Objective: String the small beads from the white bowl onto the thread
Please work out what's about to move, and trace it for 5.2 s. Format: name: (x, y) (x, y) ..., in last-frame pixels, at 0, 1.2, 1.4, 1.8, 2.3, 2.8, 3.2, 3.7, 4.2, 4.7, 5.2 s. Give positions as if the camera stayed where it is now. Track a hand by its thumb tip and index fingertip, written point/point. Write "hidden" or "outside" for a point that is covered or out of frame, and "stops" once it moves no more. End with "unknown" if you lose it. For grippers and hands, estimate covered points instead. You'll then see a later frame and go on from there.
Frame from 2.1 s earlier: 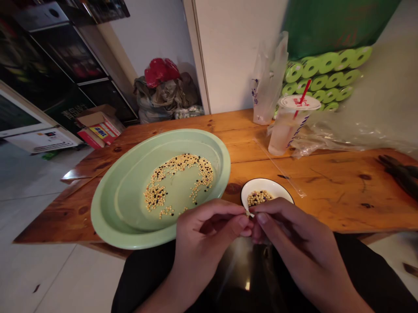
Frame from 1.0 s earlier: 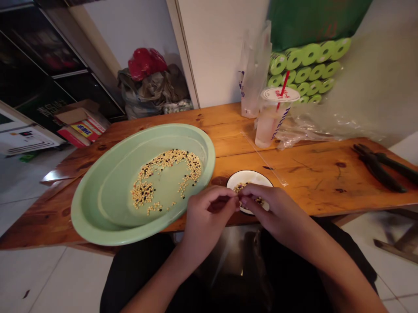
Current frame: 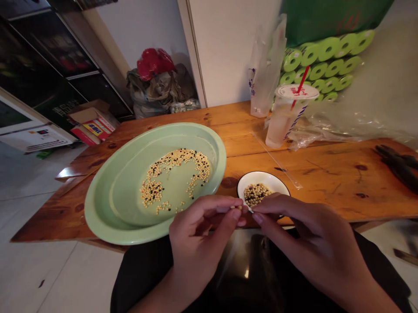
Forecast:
thin beading thread: (249, 209) (248, 209) (248, 209) (247, 212) (247, 212) (248, 213) (247, 210) (248, 201) (250, 199) (256, 198) (251, 211)
small cream bead: (239, 208) (240, 209) (239, 209) (242, 211) (242, 211) (246, 213) (245, 210) hidden hidden hidden hidden
left hand: (238, 211)/(242, 205) (233, 215)/(240, 207) (234, 216)/(241, 209) (238, 216)/(242, 207) (236, 217)/(241, 208) (237, 215)/(243, 206) (237, 211)/(247, 211) (237, 203)/(246, 203) (236, 202)/(247, 201) (237, 202)/(238, 195) (236, 213)/(235, 196)
right hand: (256, 215)/(251, 223) (259, 215)/(255, 226) (259, 215)/(256, 226) (254, 216)/(249, 227) (256, 214)/(250, 224) (253, 215)/(249, 225) (255, 210)/(250, 219) (256, 202)/(246, 201) (259, 203)/(253, 209) (266, 200)/(260, 206) (268, 215)/(260, 223)

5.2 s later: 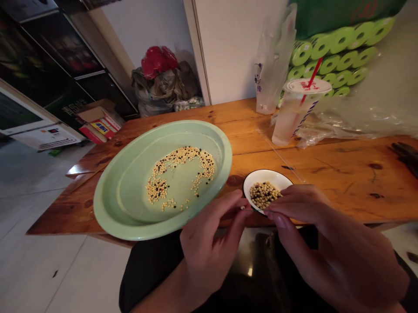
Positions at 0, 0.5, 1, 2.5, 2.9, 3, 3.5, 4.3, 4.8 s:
thin beading thread: (260, 210) (258, 210) (255, 205) (266, 190) (277, 186) (278, 187) (241, 213) (244, 207) (257, 206)
left hand: (243, 212)/(243, 194) (244, 215)/(250, 193) (250, 216)/(246, 197) (252, 202)/(252, 198) (257, 220)/(253, 247) (251, 218)/(249, 254) (243, 204)/(246, 230) (242, 194)/(255, 217) (262, 212)/(262, 228)
right hand: (278, 214)/(270, 222) (270, 217)/(261, 221) (260, 196)/(264, 216) (271, 194)/(265, 196) (284, 188)/(280, 198) (283, 188)/(279, 200) (249, 226)/(237, 225) (250, 205)/(249, 213) (264, 205)/(256, 206)

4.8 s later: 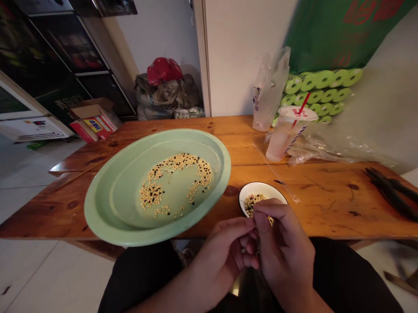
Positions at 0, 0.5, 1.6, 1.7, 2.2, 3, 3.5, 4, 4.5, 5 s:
thin beading thread: (254, 216) (268, 229) (265, 236) (265, 236) (265, 235) (263, 226) (254, 204) (251, 205) (261, 217) (253, 227)
left hand: (259, 221)/(258, 237) (253, 227)/(252, 230) (253, 235)/(248, 230) (254, 233)/(248, 229) (252, 230)/(247, 229) (255, 229)/(254, 224) (244, 206)/(248, 211) (243, 209)/(248, 212) (243, 227)/(253, 233) (222, 228)/(232, 236)
right hand: (260, 215)/(254, 215) (278, 228)/(275, 237) (275, 239)/(269, 250) (276, 239)/(270, 250) (273, 236)/(269, 247) (267, 227)/(269, 243) (262, 205)/(258, 211) (258, 206)/(254, 215) (266, 214)/(265, 223) (259, 230)/(252, 244)

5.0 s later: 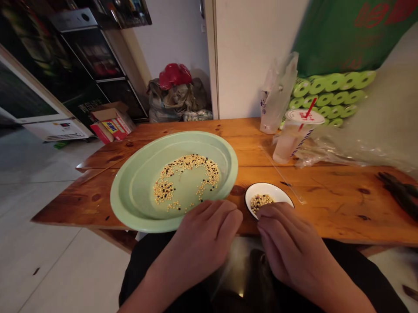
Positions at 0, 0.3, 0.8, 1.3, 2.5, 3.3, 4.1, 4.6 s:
thin beading thread: (257, 221) (251, 231) (261, 193) (261, 196) (257, 195) (269, 229) (260, 226) (255, 225)
left hand: (229, 220)/(238, 228) (227, 225)/(237, 230) (190, 168)/(189, 165) (193, 166)/(195, 162) (194, 179)/(193, 178) (251, 219)/(273, 205) (248, 219)/(265, 206) (251, 227)/(264, 215)
right hand: (263, 224)/(256, 236) (262, 231)/(256, 239) (270, 199)/(270, 206) (266, 200)/(267, 208) (261, 197)/(262, 205) (275, 225)/(285, 238) (267, 223)/(275, 236) (259, 224)/(265, 233)

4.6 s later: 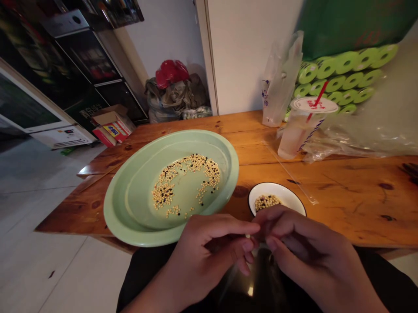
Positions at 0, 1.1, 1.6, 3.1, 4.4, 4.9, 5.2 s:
thin beading thread: (260, 241) (260, 225) (266, 207) (267, 227) (264, 225) (260, 217) (269, 200)
small cream bead: (248, 236) (266, 226) hidden hidden hidden hidden hidden
small cream bead: hidden hidden hidden (249, 220) (258, 225) (255, 214) hidden
left hand: (255, 243)/(270, 230) (245, 218)/(256, 220) (257, 212)/(267, 212) (248, 220)/(254, 198) (243, 231)/(265, 208) (242, 210)/(255, 213) (247, 210)/(261, 204)
right hand: (264, 238)/(273, 252) (265, 221)/(273, 234) (272, 208)/(265, 208) (277, 237)/(274, 245) (264, 223)/(265, 238) (261, 213)/(257, 220) (278, 208)/(268, 204)

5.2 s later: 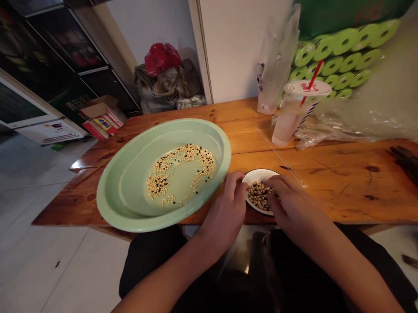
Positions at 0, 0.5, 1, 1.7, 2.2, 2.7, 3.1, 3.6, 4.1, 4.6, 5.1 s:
thin beading thread: (261, 185) (252, 193) (249, 215) (246, 222) (245, 223) (244, 222) (243, 221) (235, 215) (232, 213) stops
small cream bead: hidden hidden (229, 205) (231, 214) (231, 214) (231, 212) (231, 212) (224, 212) (242, 217) (242, 219) (240, 221)
left hand: (239, 195)/(253, 189) (238, 188)/(248, 186) (231, 190)/(234, 180) (234, 199)/(239, 189) (232, 196)/(239, 191) (232, 196)/(241, 193) (229, 196)/(241, 191) (228, 195)/(230, 187) (226, 191)/(227, 191) (226, 188)/(229, 186) (223, 190)/(228, 186)
right hand: (269, 192)/(260, 189) (258, 196)/(257, 205) (258, 213)/(264, 235) (254, 222)/(262, 245) (255, 226)/(264, 244) (252, 224)/(261, 243) (251, 223)/(255, 242) (243, 212)/(252, 232) (244, 214)/(246, 233) (244, 216)/(254, 235) (241, 220)/(237, 234)

